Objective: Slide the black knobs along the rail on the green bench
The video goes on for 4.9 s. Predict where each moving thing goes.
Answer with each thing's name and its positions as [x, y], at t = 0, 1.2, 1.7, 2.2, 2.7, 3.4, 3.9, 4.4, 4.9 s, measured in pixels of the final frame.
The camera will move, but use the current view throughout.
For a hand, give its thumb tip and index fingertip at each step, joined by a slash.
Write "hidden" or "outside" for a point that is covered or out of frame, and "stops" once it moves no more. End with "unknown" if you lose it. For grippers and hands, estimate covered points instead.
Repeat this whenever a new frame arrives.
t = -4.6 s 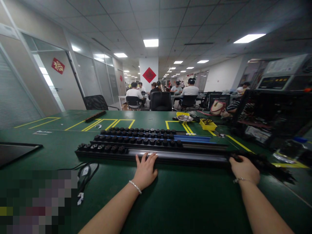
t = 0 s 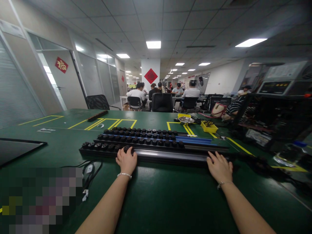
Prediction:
black round knob: [129, 150] [132, 149] [133, 150] [134, 150] [135, 150] [136, 150] [136, 150] [137, 150] [139, 150]
left hand: [133, 153]/[131, 148] [137, 154]/[136, 148] [138, 153]/[136, 148] stops

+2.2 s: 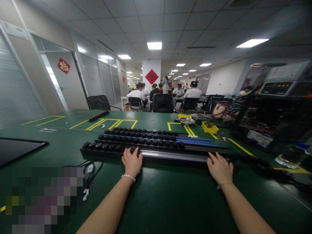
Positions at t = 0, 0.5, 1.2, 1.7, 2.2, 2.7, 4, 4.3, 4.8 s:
black round knob: [135, 150] [135, 150] [136, 150] [136, 150] [138, 151] [139, 151] [142, 151] [143, 151] [145, 151]

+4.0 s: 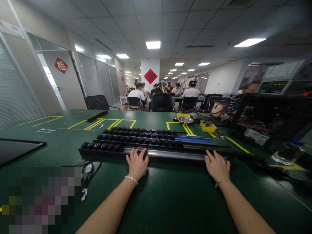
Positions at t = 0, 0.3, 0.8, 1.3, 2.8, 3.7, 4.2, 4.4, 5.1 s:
black round knob: [141, 150] [142, 150] [143, 151] [144, 151] [147, 151] [148, 150] [149, 151] stops
left hand: [146, 157]/[145, 149] [147, 157]/[146, 149] [148, 158]/[147, 149] [148, 158]/[147, 149] [150, 160]/[150, 150] [150, 161]/[151, 150] [151, 162]/[151, 149] [150, 161]/[147, 148] [149, 160]/[147, 153]

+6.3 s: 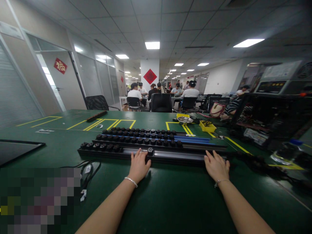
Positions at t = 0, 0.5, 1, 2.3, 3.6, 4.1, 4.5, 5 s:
black round knob: [151, 151] [152, 151] [152, 151] [157, 151] [161, 152] stops
left hand: [149, 160]/[148, 153] [150, 161]/[150, 154] [150, 162]/[150, 155] [151, 163]/[154, 156] stops
right hand: [206, 156]/[207, 151] [206, 155]/[207, 151] [191, 156]/[190, 150] [165, 165]/[160, 156] [168, 164]/[163, 156] stops

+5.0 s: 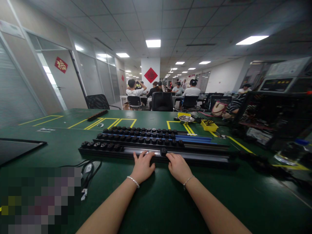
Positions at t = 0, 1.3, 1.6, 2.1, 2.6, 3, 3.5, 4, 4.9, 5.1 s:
black round knob: [164, 151] [166, 152] [167, 152] [168, 152] [170, 152] [170, 152] [171, 152] [172, 152] [175, 153] [176, 153]
right hand: [170, 162]/[165, 156] [173, 162]/[168, 156] [173, 161]/[169, 156] [174, 161]/[170, 157] [175, 161]/[172, 157] [175, 160]/[172, 157] [176, 159]/[173, 158] [177, 159]/[174, 158] [174, 154]/[176, 150] [175, 154]/[177, 151]

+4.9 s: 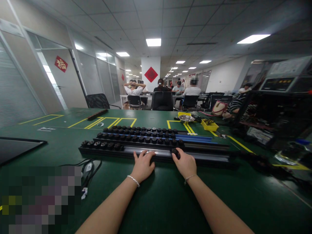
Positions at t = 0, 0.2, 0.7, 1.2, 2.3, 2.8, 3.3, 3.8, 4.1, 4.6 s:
black round knob: [175, 153] [176, 153] [178, 153] [179, 153] [183, 153] [184, 153] [184, 153] [186, 153] stops
right hand: [174, 154]/[176, 149] [175, 154]/[177, 151] [177, 154]/[179, 152] [177, 154]/[180, 152] [181, 154]/[184, 154] [181, 154]/[185, 154] [182, 154]/[185, 155] [183, 153]/[187, 155] stops

